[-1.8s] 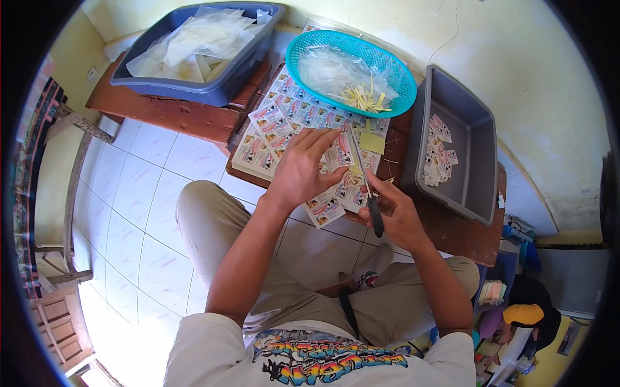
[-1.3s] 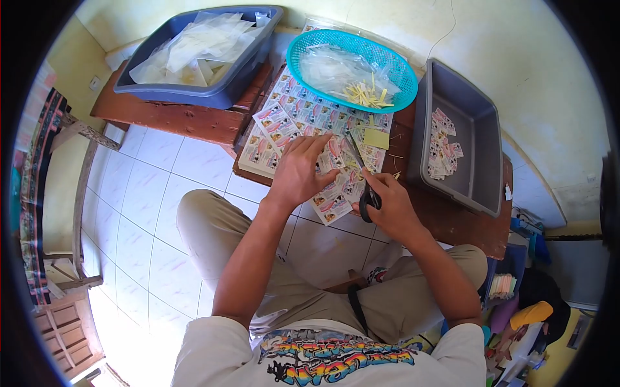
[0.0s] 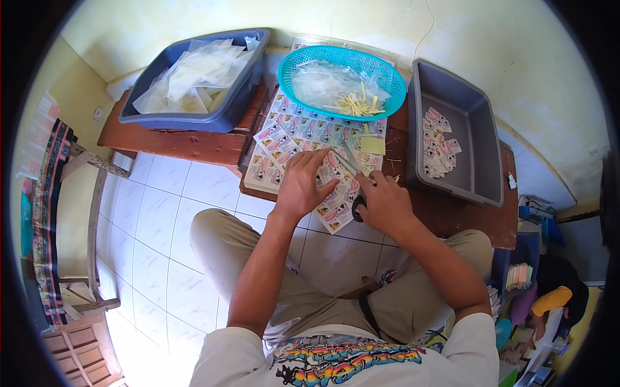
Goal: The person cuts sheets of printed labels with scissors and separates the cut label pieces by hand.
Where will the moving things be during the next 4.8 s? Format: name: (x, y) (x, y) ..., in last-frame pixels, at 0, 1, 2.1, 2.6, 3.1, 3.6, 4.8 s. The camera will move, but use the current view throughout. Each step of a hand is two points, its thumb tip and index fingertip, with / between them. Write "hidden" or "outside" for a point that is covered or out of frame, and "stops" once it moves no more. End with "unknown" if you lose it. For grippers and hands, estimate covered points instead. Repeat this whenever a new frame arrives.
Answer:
black-handled scissors: (356, 181) (363, 203) (364, 192) (363, 190) (369, 187) (374, 198) (372, 200)
small stack of printed labels: (330, 166) (342, 154) (336, 158) (341, 157) (337, 152) (340, 146) (344, 149)
left hand: (335, 181)/(328, 148) (330, 166)/(327, 149) (330, 169)/(327, 156) (335, 167)/(331, 155) (334, 163)/(328, 150) (339, 158)/(330, 145) (343, 163)/(335, 148)
right hand: (364, 206)/(362, 174) (351, 161)/(354, 146) (367, 209)/(370, 182) (367, 205)/(368, 177) (371, 211)/(373, 175) (369, 229)/(370, 175) (367, 224)/(369, 172)

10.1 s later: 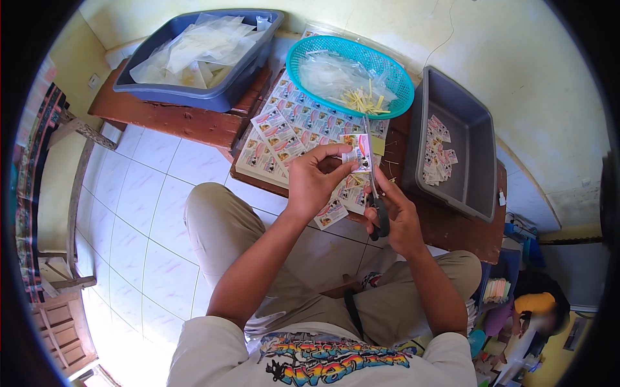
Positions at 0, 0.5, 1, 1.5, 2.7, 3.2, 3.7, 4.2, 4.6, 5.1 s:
small stack of printed labels: (356, 153) (356, 153) (360, 157) (359, 156) (354, 156) (355, 158) (356, 160) (364, 173) (362, 154) (354, 157)
left hand: (353, 167)/(348, 149) (353, 167)/(347, 150) (356, 169)/(351, 153) (356, 169)/(350, 153) (347, 165)/(346, 150) (345, 166)/(346, 151) (348, 167)/(349, 153) (352, 173)/(359, 162) (350, 164)/(350, 145) (343, 166)/(344, 153)
right hand: (363, 213)/(373, 168) (363, 212)/(374, 167) (363, 211)/(375, 166) (363, 208)/(374, 166) (366, 207)/(371, 175) (366, 202)/(367, 171) (365, 204)/(370, 174) (375, 173)/(374, 159) (376, 163)/(379, 150) (373, 170)/(376, 153)

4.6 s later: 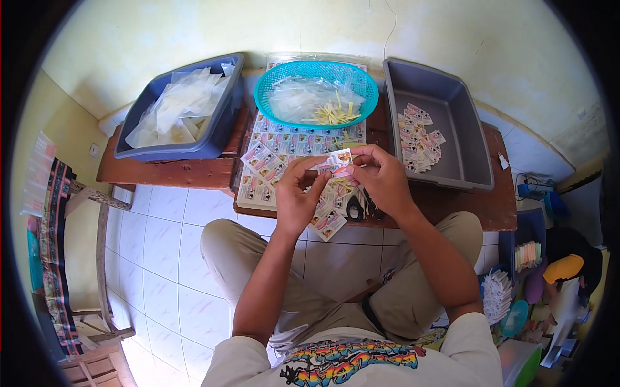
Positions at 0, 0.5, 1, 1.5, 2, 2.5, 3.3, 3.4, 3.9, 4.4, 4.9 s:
small stack of printed labels: (336, 164) (330, 168) (334, 166) (331, 164) (322, 155) (324, 151) stops
left hand: (327, 175)/(323, 159) (323, 179)/(321, 167) (327, 176)/(325, 164) (325, 174)/(322, 163) (318, 165)/(314, 155) (322, 160)/(316, 150) (326, 162)/(320, 154) stops
right hand: (351, 167)/(351, 155) (349, 175)/(350, 159) (360, 212)/(359, 183) (360, 209)/(362, 176) (356, 215)/(355, 169) (351, 221)/(351, 168) (351, 217)/(351, 166) (351, 217)/(351, 166) (352, 216)/(351, 167) stops

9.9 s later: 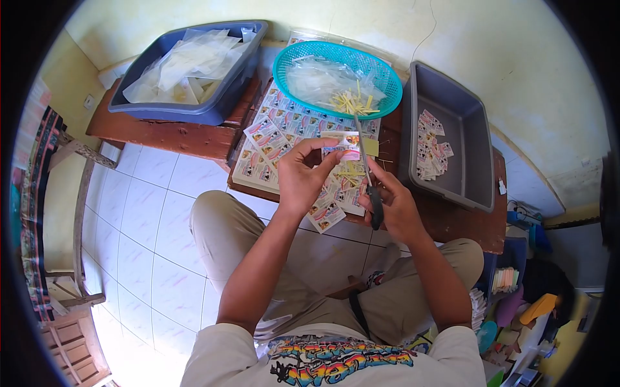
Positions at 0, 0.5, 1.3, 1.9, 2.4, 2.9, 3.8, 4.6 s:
black-handled scissors: (370, 184) (360, 189) (362, 193) (362, 193) (362, 193) (362, 193) (356, 191) (383, 190)
small stack of printed labels: (342, 146) (344, 155) (358, 157) (382, 155) (379, 139) (364, 141) (356, 147) (342, 126)
left hand: (340, 154)/(335, 144) (339, 160)/(338, 143) (346, 156)/(354, 143) (374, 150)/(382, 140) (368, 145)/(367, 131) (359, 151)/(360, 141) (353, 156)/(352, 147) (342, 137)/(337, 128)
right hand: (360, 200)/(369, 157) (361, 199)/(361, 168) (374, 168)/(363, 158) (394, 156)/(384, 147) (386, 152)/(381, 139) (374, 153)/(372, 141) (356, 206)/(364, 170) (371, 215)/(379, 161)

